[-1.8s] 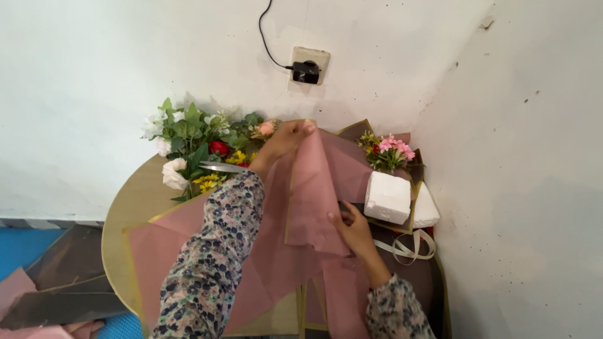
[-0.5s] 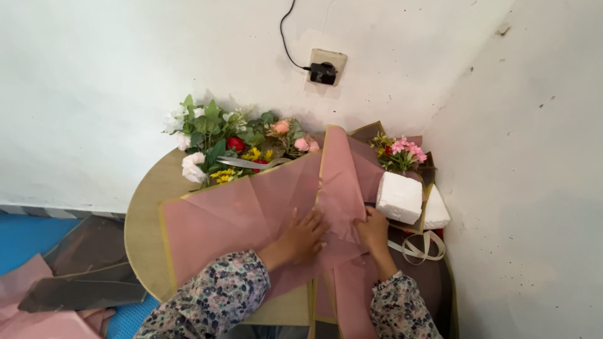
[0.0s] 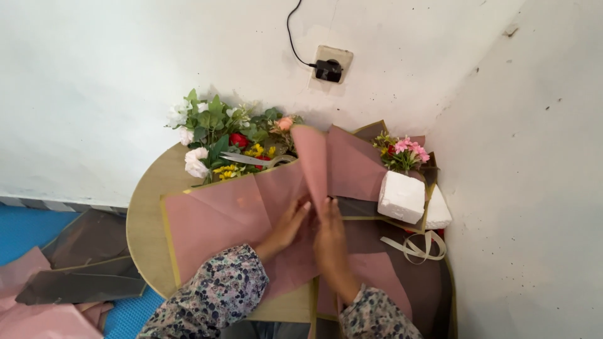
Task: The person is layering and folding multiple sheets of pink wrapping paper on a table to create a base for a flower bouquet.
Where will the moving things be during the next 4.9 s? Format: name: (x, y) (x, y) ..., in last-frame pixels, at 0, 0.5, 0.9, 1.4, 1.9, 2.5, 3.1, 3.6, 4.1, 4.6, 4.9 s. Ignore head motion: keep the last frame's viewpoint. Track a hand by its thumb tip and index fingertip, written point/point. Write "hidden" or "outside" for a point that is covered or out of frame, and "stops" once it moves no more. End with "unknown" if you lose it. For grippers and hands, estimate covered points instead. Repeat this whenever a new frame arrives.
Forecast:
pink wrapping sheet with gold edge: (264, 217) (260, 217) (287, 217) (293, 211) (259, 212) (249, 215) (250, 219) (279, 220) (268, 224) stops
left hand: (312, 200)/(310, 191) (287, 191)/(273, 176) (315, 145)/(306, 132) (305, 136)/(313, 132) (281, 255)/(278, 227) (292, 269)/(279, 223) (269, 246)/(261, 216) (274, 254)/(271, 223) (263, 260)/(266, 234) (262, 286)/(254, 257) (244, 280)/(227, 253)
right hand: (324, 228)/(327, 201) (299, 237)/(299, 214) (293, 243)/(298, 216) (291, 242)/(296, 214) (319, 235)/(313, 215) (302, 245)/(305, 225) (275, 265)/(289, 226) (385, 214)/(387, 206) (339, 243)/(334, 224) (313, 242)/(316, 222) (313, 239)/(316, 222)

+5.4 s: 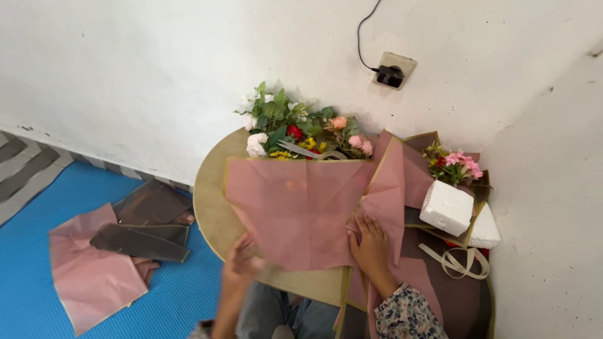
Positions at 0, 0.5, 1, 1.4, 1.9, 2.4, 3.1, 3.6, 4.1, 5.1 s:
pink wrapping sheet with gold edge: (316, 209) (330, 209) (342, 204) (343, 206) (349, 209) (332, 211) (320, 206) (338, 212) (347, 210) (310, 210)
left hand: (259, 262)/(247, 236) (304, 248)/(301, 231) (321, 250)/(336, 232) (324, 253)/(334, 238) (324, 245)/(316, 217) (262, 235)/(264, 230) (233, 219)/(212, 208) (286, 256)/(300, 228) (261, 244)/(266, 231) (351, 197)/(353, 192)
right hand: (350, 233)/(357, 216) (361, 227)/(358, 227) (361, 229)/(358, 230) (377, 224)/(376, 223) (398, 232)/(393, 231) (437, 244)/(433, 241) (409, 244)/(425, 241) (393, 258)/(399, 236) (418, 248)/(417, 251) (399, 253)/(393, 257)

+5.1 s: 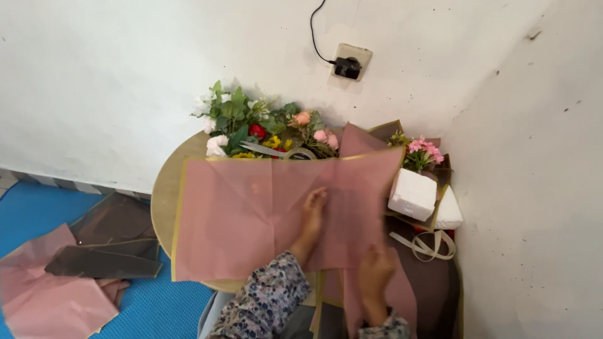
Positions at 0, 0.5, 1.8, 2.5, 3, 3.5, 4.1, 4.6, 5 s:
pink wrapping sheet with gold edge: (283, 212) (273, 212) (269, 215) (268, 213) (288, 207) (297, 204) (308, 206) (303, 207) (301, 209)
left hand: (324, 194)/(325, 188) (309, 184)/(312, 191) (280, 245)/(271, 224) (209, 266)/(199, 265) (255, 259)/(266, 230) (272, 266)/(279, 233) (272, 143)/(273, 133) (266, 148)/(248, 161) (248, 162)/(242, 152)
right hand: (374, 246)/(370, 250) (342, 256)/(362, 226) (299, 255)/(299, 234) (277, 246)/(281, 229) (299, 228)/(286, 226) (312, 226)/(311, 228) (332, 226)/(331, 215) (342, 226)/(344, 229) (329, 228)/(333, 226)

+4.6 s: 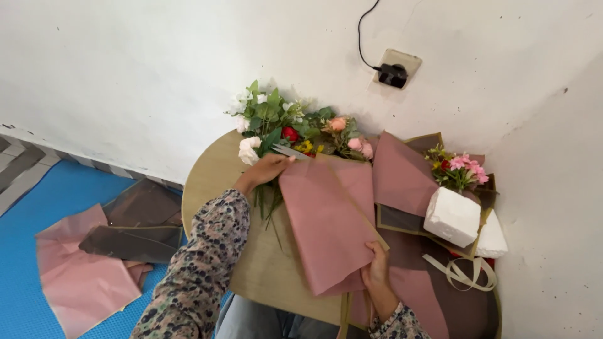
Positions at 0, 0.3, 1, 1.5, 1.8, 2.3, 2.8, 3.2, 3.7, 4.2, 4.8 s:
pink wrapping sheet with gold edge: (330, 221) (328, 222) (323, 217) (320, 221) (324, 222) (328, 223) (326, 223) (338, 205) (346, 183) (354, 192) (356, 192)
left hand: (297, 157)/(278, 170) (277, 169)/(272, 158) (330, 262)/(324, 232) (330, 266)/(329, 238) (330, 269)/(335, 246) (330, 269)/(339, 247) (329, 272)/(338, 247) (331, 259)/(310, 232) (320, 224)/(318, 215) (323, 223)/(323, 218) (321, 222)/(320, 223)
right hand: (367, 244)/(370, 247) (354, 245)/(359, 244) (332, 252)/(328, 235) (337, 253)/(336, 229) (385, 240)/(391, 246) (382, 258)/(381, 254) (351, 245)/(359, 229) (366, 244)/(379, 224) (412, 214)/(403, 211) (426, 237)/(420, 240) (471, 242)/(469, 232)

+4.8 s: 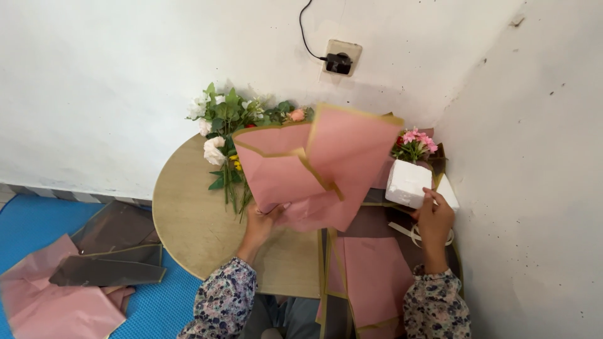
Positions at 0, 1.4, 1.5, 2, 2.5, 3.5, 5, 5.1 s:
pink wrapping sheet with gold edge: (316, 169) (303, 170) (304, 185) (301, 190) (301, 189) (301, 190) (302, 205) (304, 209)
white foam block with flowers: (409, 181) (402, 197) (379, 197) (311, 207) (305, 208) (309, 207) (309, 199) (309, 200)
left hand: (287, 202)/(287, 203) (283, 210)/(283, 211) (287, 221)/(287, 220) (291, 223)/(287, 217) (306, 224)/(274, 213) (283, 229)/(267, 216) (307, 225)/(309, 220) (308, 227)/(309, 220)
right hand: (424, 201)/(421, 193) (409, 216)/(408, 189) (384, 214)/(384, 193) (319, 217)/(323, 216) (309, 219)/(322, 215) (321, 208)/(326, 208) (347, 190)/(346, 198) (354, 193)/(352, 203)

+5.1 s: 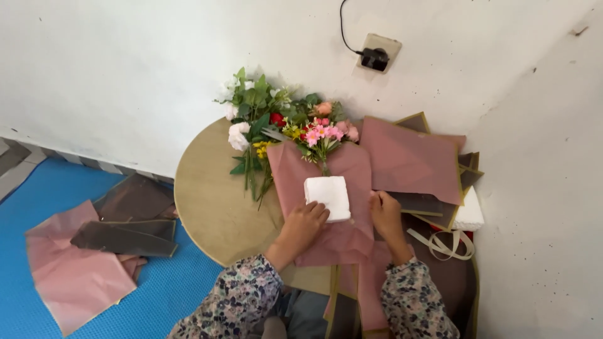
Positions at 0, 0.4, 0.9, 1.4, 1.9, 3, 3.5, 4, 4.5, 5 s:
left hand: (324, 222)/(326, 214) (323, 225)/(326, 212) (321, 226)/(327, 212) (317, 219)/(325, 215) (319, 219)/(331, 210) (324, 234)/(330, 210) (317, 227)/(333, 212) (342, 225)/(336, 213) (349, 217)/(337, 213) (341, 218)/(336, 215)
right hand: (375, 193)/(372, 202) (383, 208)/(384, 217) (386, 218)/(388, 213) (369, 240)/(362, 227) (356, 228)/(348, 232) (366, 173)/(370, 179) (356, 218)/(359, 205) (353, 214)/(349, 202) (356, 198)/(351, 197) (372, 158)/(360, 163)

